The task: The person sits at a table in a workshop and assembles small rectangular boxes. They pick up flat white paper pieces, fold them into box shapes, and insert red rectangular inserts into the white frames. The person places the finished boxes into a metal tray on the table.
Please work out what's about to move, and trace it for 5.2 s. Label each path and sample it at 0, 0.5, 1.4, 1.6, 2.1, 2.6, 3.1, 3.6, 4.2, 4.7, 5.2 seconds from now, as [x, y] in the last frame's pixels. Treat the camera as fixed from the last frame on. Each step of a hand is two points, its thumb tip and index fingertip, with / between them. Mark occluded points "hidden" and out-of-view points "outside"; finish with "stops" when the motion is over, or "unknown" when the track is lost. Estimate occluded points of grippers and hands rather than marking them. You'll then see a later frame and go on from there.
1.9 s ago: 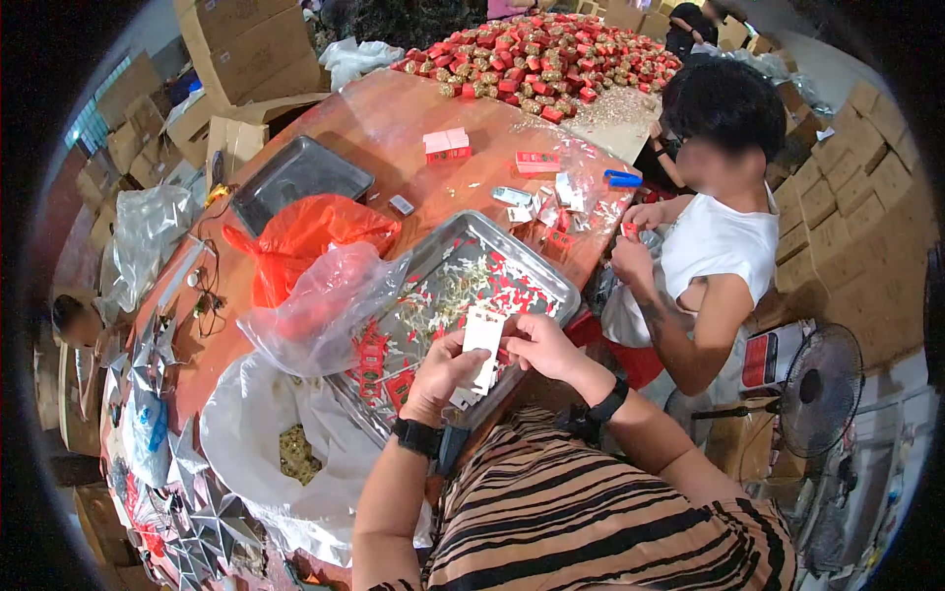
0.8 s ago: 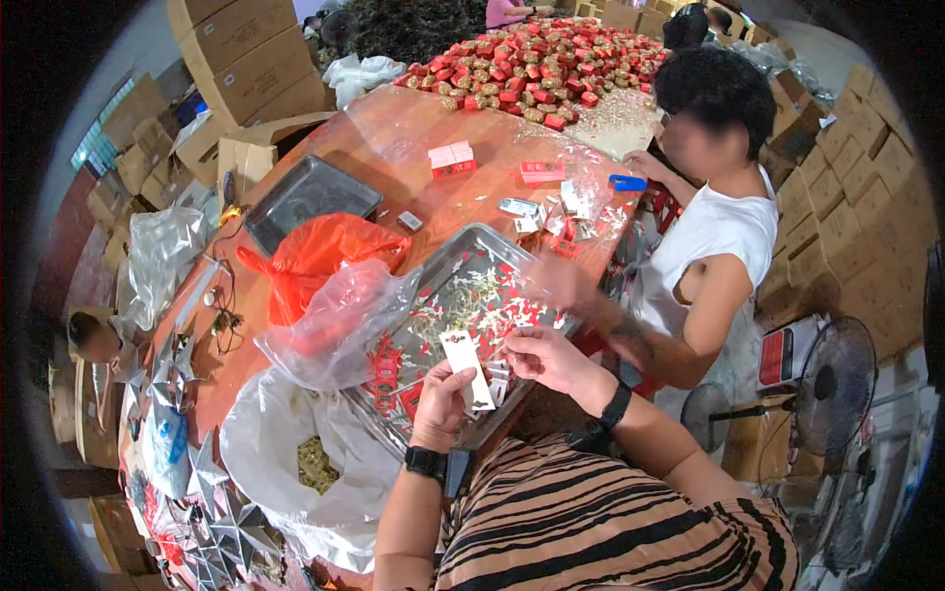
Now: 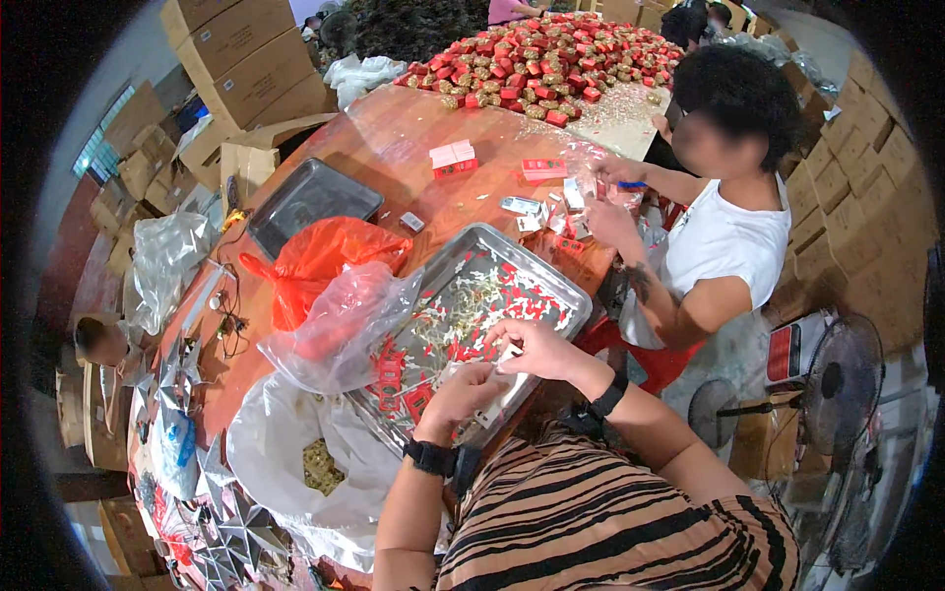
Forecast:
red and white paper card: [501, 369] [507, 356] [512, 321] [555, 248] stops
red and white paper card: hidden hidden hidden hidden hidden [479, 380] [470, 365] [466, 355] [478, 358] [467, 359] [468, 326]
left hand: [506, 384]/[507, 386] [491, 346]/[494, 334] [505, 336]/[503, 329] [476, 335]/[468, 331] [478, 397]/[484, 376] [488, 392]/[478, 365] [482, 373]/[465, 365] [475, 366]/[460, 345] [472, 375]/[469, 353] [460, 352]/[459, 339] [460, 331]/[472, 337]
right hand: [503, 370]/[493, 347] [504, 364]/[493, 335] [527, 313]/[524, 312] [562, 254]/[561, 250] [499, 324]/[509, 322] [502, 312]/[507, 318] [501, 311]/[493, 317] [486, 338]/[478, 331] [478, 361]/[470, 338] [482, 347]/[471, 336] [487, 329]/[486, 323]

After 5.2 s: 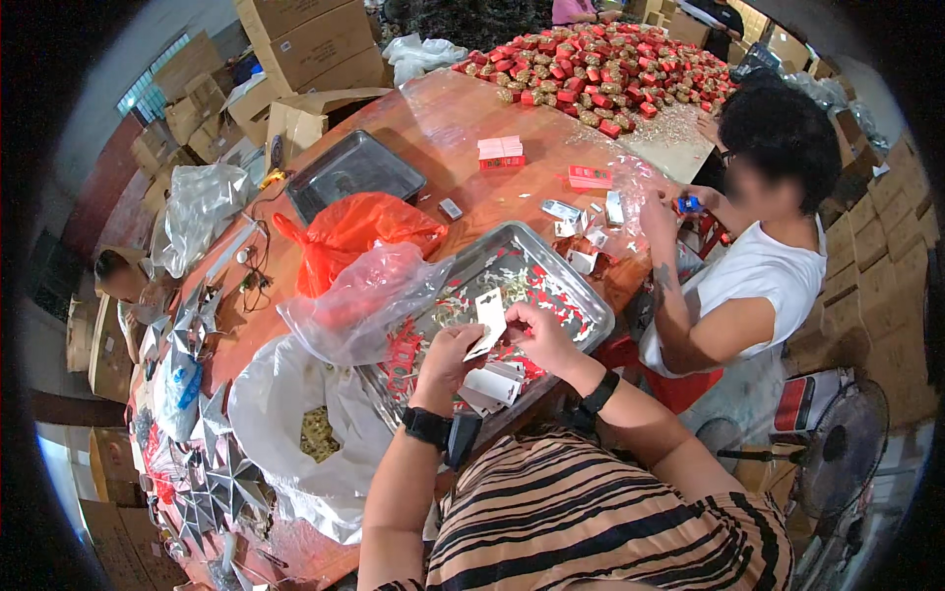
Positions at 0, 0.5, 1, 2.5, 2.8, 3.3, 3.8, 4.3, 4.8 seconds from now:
red and white paper card: [487, 322] [504, 307] [510, 300] [580, 272] [575, 245] hidden hidden hidden hidden
left hand: [479, 326]/[490, 334] [493, 320]/[499, 325] [504, 343]/[502, 331] [445, 363]/[455, 367] [444, 371]/[456, 371] [476, 337]/[489, 337] [469, 366]/[477, 369] [477, 368]/[478, 350] [491, 387]/[499, 365]
right hand: [505, 329]/[505, 322] [508, 317]/[505, 316] [515, 307]/[516, 313] [582, 281]/[589, 282] [575, 255]/[581, 255] [507, 323]/[504, 317] [510, 325]/[507, 330] [543, 330]/[536, 323] [551, 343]/[540, 333]

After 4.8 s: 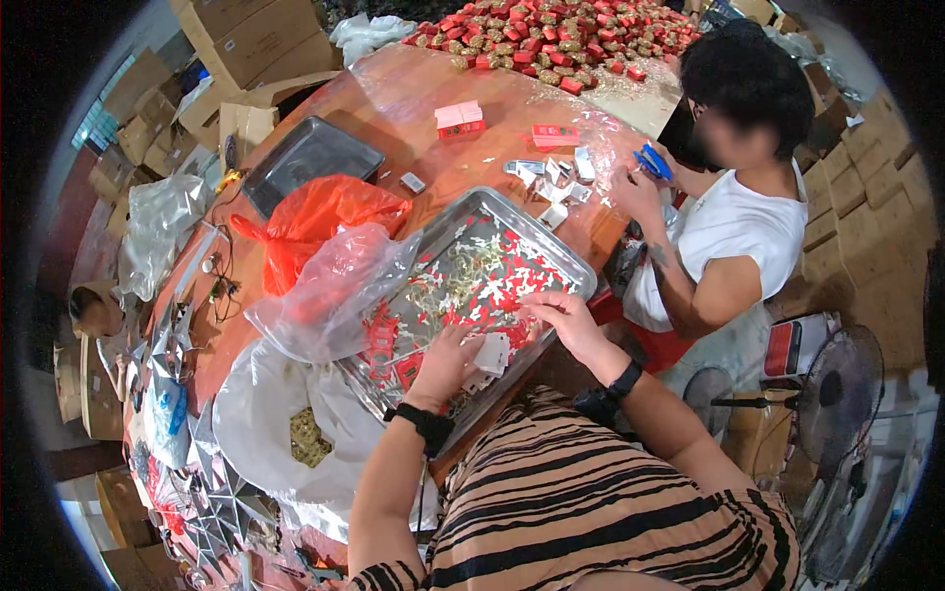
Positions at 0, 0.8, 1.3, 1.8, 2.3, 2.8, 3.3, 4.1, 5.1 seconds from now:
red and white paper card: [484, 349] [492, 328] [484, 343] [503, 314] [557, 232] [552, 214] [552, 214] [552, 214] hidden
red and white paper card: hidden hidden hidden hidden hidden hidden [460, 354] [464, 333] [474, 313]
left hand: [476, 362]/[482, 339] [489, 344]/[480, 325] [483, 332]/[484, 326] [495, 335]/[492, 334] [479, 317]/[471, 314] [427, 377]/[424, 372] [453, 365]/[444, 337] [466, 362]/[445, 337] [480, 343]/[453, 327]
right hand: [534, 310]/[521, 301] [505, 323]/[491, 288] [500, 359]/[487, 339] [512, 322]/[516, 320] [565, 237]/[569, 238] [492, 304]/[496, 303] [490, 309]/[496, 310] [500, 312]/[503, 316] [490, 309]/[482, 287]

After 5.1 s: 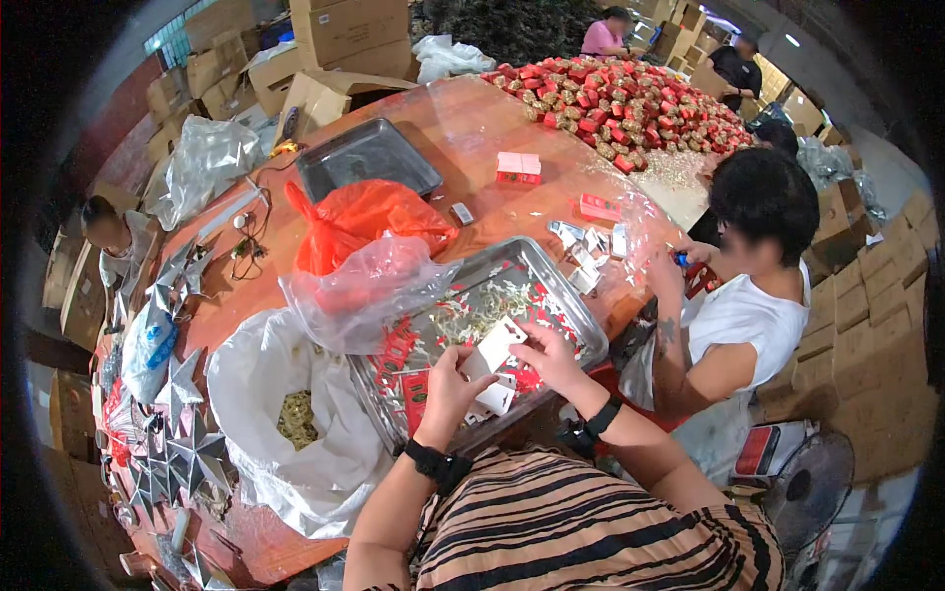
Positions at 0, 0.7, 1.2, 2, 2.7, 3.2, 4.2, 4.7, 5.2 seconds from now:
red and white paper card: [493, 349] [501, 349] [529, 339] [603, 290] hidden hidden hidden hidden hidden
red and white paper card: hidden hidden hidden [484, 389] [483, 372] [487, 361] [492, 355] [496, 354] [495, 334]
left hand: [494, 377]/[473, 356] [481, 341]/[493, 351] [519, 351]/[513, 346] [472, 409]/[479, 386] [479, 395]/[473, 367] [485, 386]/[470, 360] [491, 380]/[476, 353] [493, 379]/[480, 350] [493, 354]/[472, 332]
right hand: [513, 348]/[510, 326] [520, 354]/[523, 350] [537, 342]/[540, 343] [519, 321]/[522, 319] [534, 311]/[534, 313] [518, 344]/[507, 337] [510, 345]/[511, 319] [510, 351]/[505, 319] [519, 335]/[523, 311]

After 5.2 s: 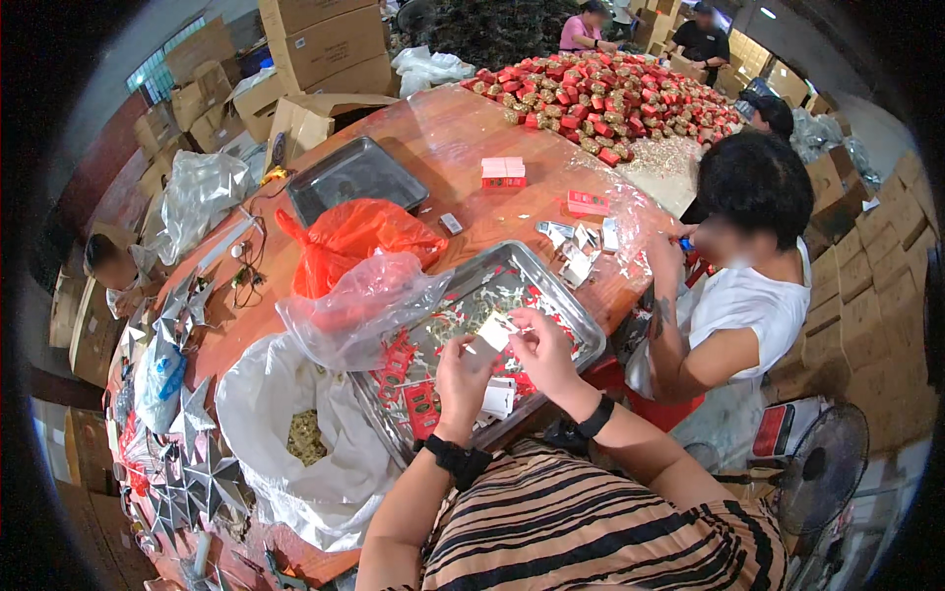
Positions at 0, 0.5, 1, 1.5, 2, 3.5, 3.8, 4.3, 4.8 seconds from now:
red and white paper card: [489, 340] [492, 327] [489, 356] [503, 342] [550, 331] hidden hidden hidden hidden
red and white paper card: hidden hidden hidden hidden hidden [488, 391] [488, 389] [478, 377] [425, 366]
left hand: [489, 359]/[467, 340] [493, 352]/[470, 330] [485, 350]/[478, 333] [493, 354]/[499, 332] [537, 359]/[531, 348] [477, 404]/[485, 381] [481, 402]/[482, 376] [482, 400]/[468, 374] [435, 387]/[417, 375]
right hand: [512, 339]/[513, 315] [513, 330]/[515, 304] [513, 364]/[504, 359] [520, 350]/[520, 343] [557, 333]/[562, 337] [531, 340]/[532, 345] [545, 344]/[545, 343] [520, 358]/[509, 355] [505, 345]/[499, 343]

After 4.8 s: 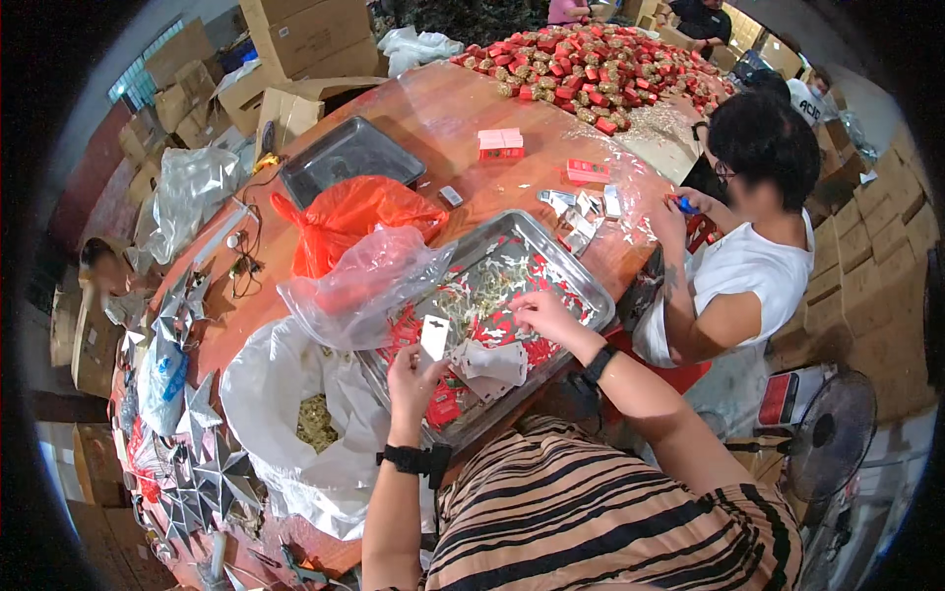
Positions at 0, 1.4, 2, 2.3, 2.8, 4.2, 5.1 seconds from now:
red and white paper card: [433, 341] [456, 343] [475, 365] [490, 361] [497, 366] [591, 247] [593, 258]
red and white paper card: hidden hidden hidden hidden hidden [491, 364] [471, 334]
left hand: [445, 362]/[424, 350] [455, 354]/[449, 346] [476, 361]/[476, 357] [482, 363]/[484, 358] [483, 342]/[481, 331] [482, 379]/[480, 354] [479, 367]/[463, 351]
right hand: [513, 316]/[506, 313] [486, 330]/[489, 331] [496, 340]/[491, 339] [501, 351]/[493, 329] [504, 366]/[491, 347] [571, 269]/[577, 250] [515, 295]/[513, 300]

